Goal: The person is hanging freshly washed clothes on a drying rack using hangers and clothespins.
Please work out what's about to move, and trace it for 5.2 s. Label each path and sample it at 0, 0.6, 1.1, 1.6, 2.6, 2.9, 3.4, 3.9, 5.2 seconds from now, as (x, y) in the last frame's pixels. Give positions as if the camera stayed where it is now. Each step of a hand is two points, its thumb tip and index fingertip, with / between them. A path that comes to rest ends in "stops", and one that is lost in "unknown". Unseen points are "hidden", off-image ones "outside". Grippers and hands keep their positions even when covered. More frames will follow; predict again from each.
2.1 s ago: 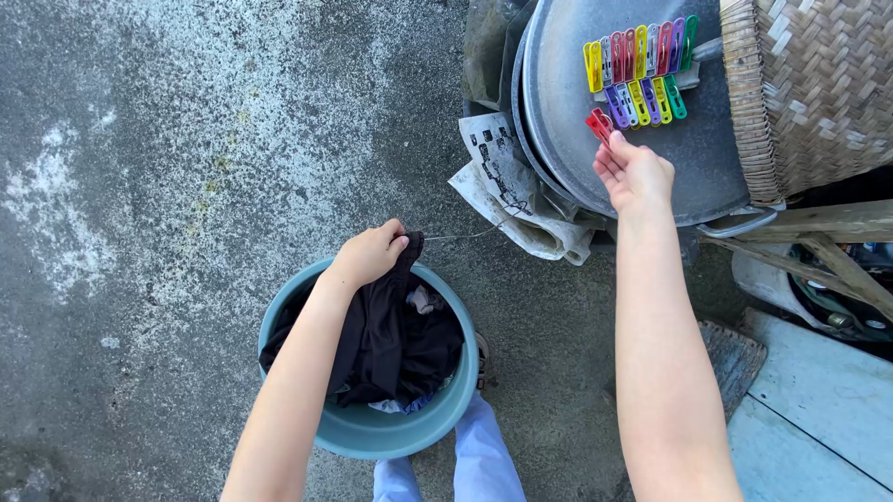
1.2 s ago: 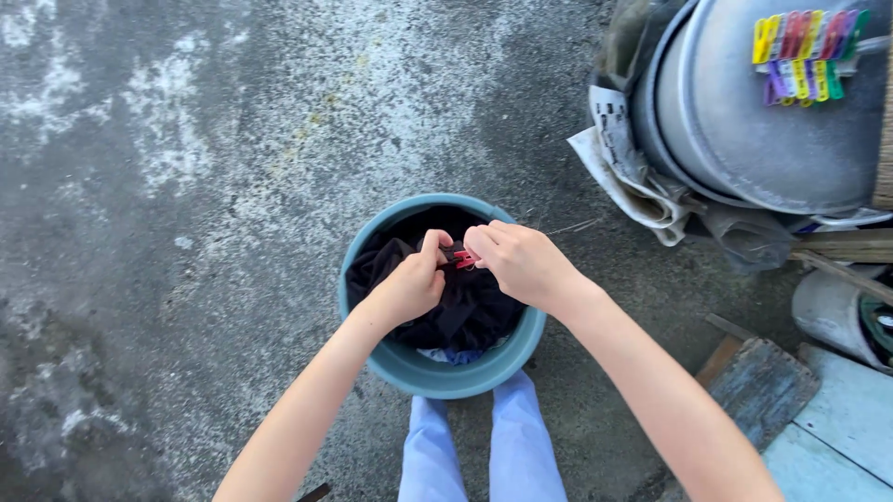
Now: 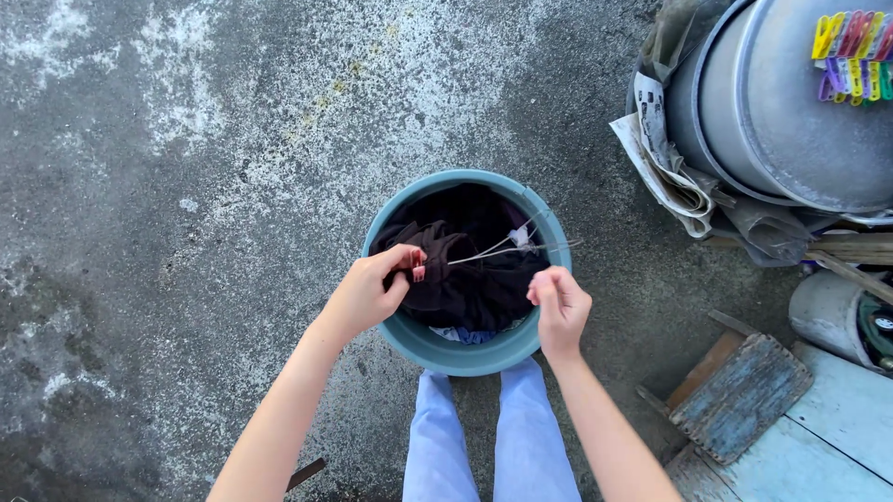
red clothespin: (419, 268) (358, 321) (359, 306) (340, 265) (441, 170) (471, 145) (472, 120) (471, 119) (423, 147)
purple clothespin: (832, 78) (832, 78) (832, 78) (832, 78) (832, 78) (832, 78) (832, 78) (840, 78) (644, 211)
black shorts: (453, 282) (437, 278) (442, 273) (453, 268) (494, 245) (523, 226) (528, 213) (528, 208) (502, 220)
wire hanger: (500, 250) (466, 302) (468, 293) (466, 272) (500, 217) (528, 189) (531, 162) (529, 161) (492, 200)
left hand: (402, 274)/(420, 259) (341, 333)/(366, 311) (348, 317)/(369, 301) (332, 274)/(354, 264) (606, 267)/(612, 243) (625, 230)/(621, 219) (627, 195)/(625, 182) (624, 197)/(620, 183) (595, 236)/(589, 224)
right hand: (540, 277)/(534, 285) (484, 286)/(486, 290) (551, 254)/(551, 257) (563, 276)/(556, 274) (610, 262)/(606, 262) (684, 208)/(686, 194) (857, 82)/(834, 96) (847, 89)/(839, 99) (649, 223)/(657, 211)

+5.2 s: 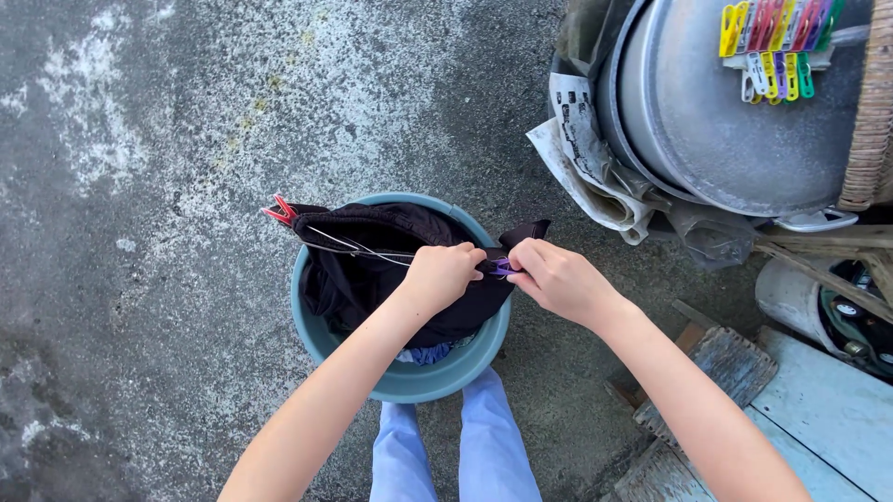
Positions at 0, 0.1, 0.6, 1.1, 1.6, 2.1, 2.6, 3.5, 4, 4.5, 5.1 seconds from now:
red clothespin: (282, 211) (276, 213) (268, 229) outside outside hidden hidden hidden hidden hidden hidden
purple clothespin: (502, 268) (499, 265) (480, 289) (451, 337) (360, 484) hidden hidden hidden hidden hidden hidden
black shorts: (384, 272) (378, 271) (345, 289) (217, 392) outside outside outside outside outside outside outside
wire hanger: (370, 252) (363, 254) (334, 268) (146, 342) outside hidden hidden hidden hidden hidden hidden
left hand: (482, 277)/(475, 264) (477, 278)/(471, 267) (469, 260)/(466, 234) (304, 330)/(277, 306) outside unknown
right hand: (517, 272)/(521, 261) (505, 276)/(512, 250) (307, 296)/(315, 298) (122, 334)/(143, 335) unknown

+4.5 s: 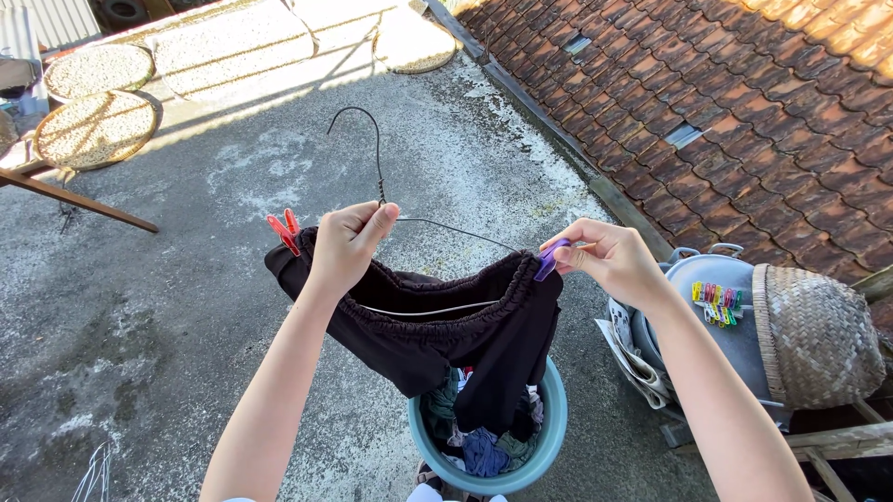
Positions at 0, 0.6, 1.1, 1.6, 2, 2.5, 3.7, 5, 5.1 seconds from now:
red clothespin: (286, 231) (284, 228) (282, 243) (131, 292) outside outside outside hidden hidden
purple clothespin: (551, 259) (542, 262) (546, 201) (429, 166) (239, 89) (33, 70) outside outside outside
black shorts: (440, 337) (444, 341) (440, 328) (376, 331) (220, 332) (57, 285) outside outside outside
wire hanger: (393, 230) (401, 236) (414, 216) (282, 204) (16, 167) outside outside hidden hidden
left hand: (395, 207)/(376, 241) (404, 210)/(378, 245) (425, 198)/(409, 221) (280, 187)/(282, 218) outside/(9, 163) outside outside unknown
right hand: (556, 252)/(547, 248) (538, 270)/(528, 261) (480, 237)/(486, 188) (319, 190)/(315, 191) (35, 131)/(44, 129) outside outside unknown

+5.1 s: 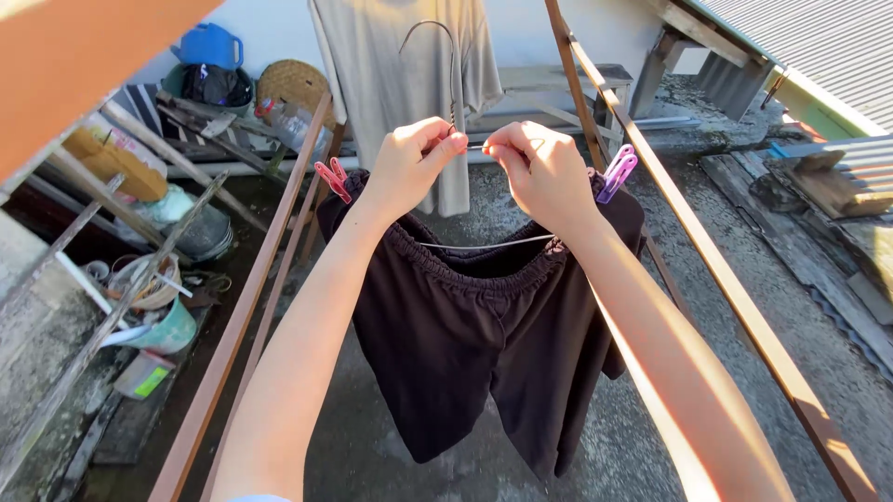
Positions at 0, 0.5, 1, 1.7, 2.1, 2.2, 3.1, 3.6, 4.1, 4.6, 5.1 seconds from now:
red clothespin: (333, 180) (339, 103) (358, 72) (343, 90) hidden hidden hidden hidden hidden hidden hidden
purple clothespin: (617, 173) (604, 93) (600, 71) (578, 82) (528, 30) hidden hidden hidden hidden hidden hidden
black shorts: (481, 323) (483, 247) (500, 212) (492, 223) (467, 184) (467, 184) hidden hidden hidden hidden hidden
wire hanger: (463, 149) (457, 81) (459, 55) (436, 77) hidden hidden hidden hidden hidden hidden hidden
left hand: (464, 136)/(454, 148) (428, 97)/(423, 84) (419, 70)/(431, 48) (395, 95)/(402, 78) (379, 226)/(320, 196) (376, 284)/(311, 256) unknown
right hand: (494, 149)/(493, 143) (503, 71)/(494, 72) (495, 44)/(487, 44) (473, 72)/(469, 67) (445, 110)/(440, 85) (391, 161)/(386, 145) outside unknown

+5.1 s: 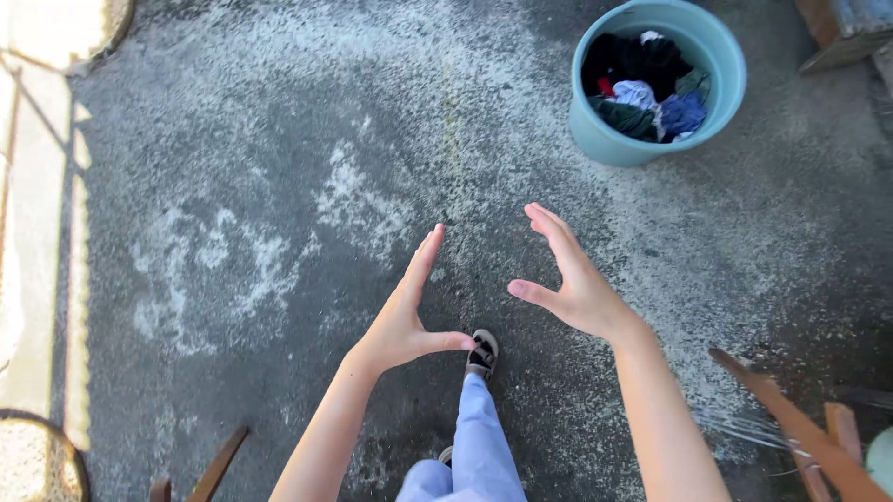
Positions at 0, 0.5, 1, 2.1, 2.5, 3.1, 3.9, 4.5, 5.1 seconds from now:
wire hanger: hidden hidden hidden hidden hidden hidden (831, 466) (766, 443) (879, 472)
left hand: (473, 351)/(436, 231) (520, 161)/(506, 71) (622, 50)/outside outside outside outside outside (843, 470)/(821, 482) (857, 495)/(831, 490)
right hand: (509, 296)/(529, 211) (581, 143)/(606, 87) (733, 71)/(794, 32) outside outside outside (834, 457)/(801, 462) (790, 457)/(768, 466) outside/(883, 495)

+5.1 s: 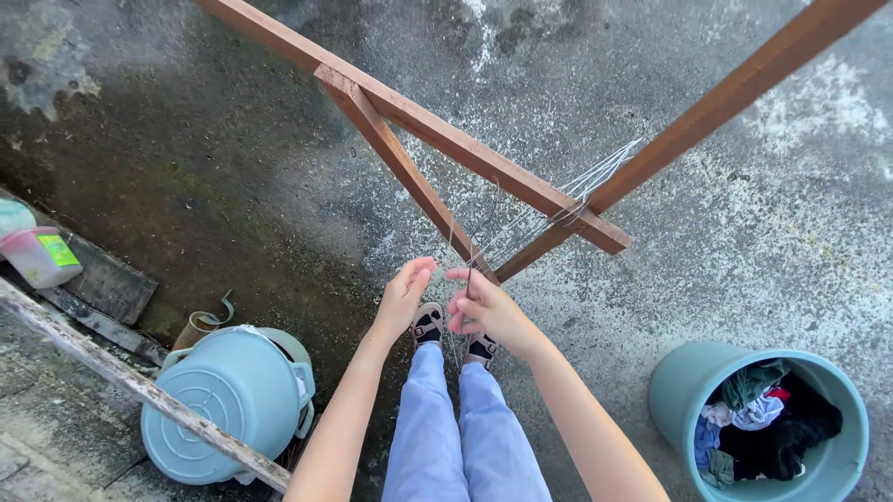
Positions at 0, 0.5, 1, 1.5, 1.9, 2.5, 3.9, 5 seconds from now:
wire hanger: (466, 293) (535, 347) (675, 461) outside outside outside outside outside
black garment: (781, 441) (781, 441) (781, 441) (781, 441) (781, 441) (781, 441) (842, 483) outside
left hand: (425, 272)/(432, 262) (491, 330)/(500, 278) (644, 398)/(638, 388) outside outside (784, 479)/(794, 459) (837, 470)/(838, 471) outside
right hand: (459, 302)/(447, 278) (575, 427)/(539, 407) outside outside outside outside outside outside

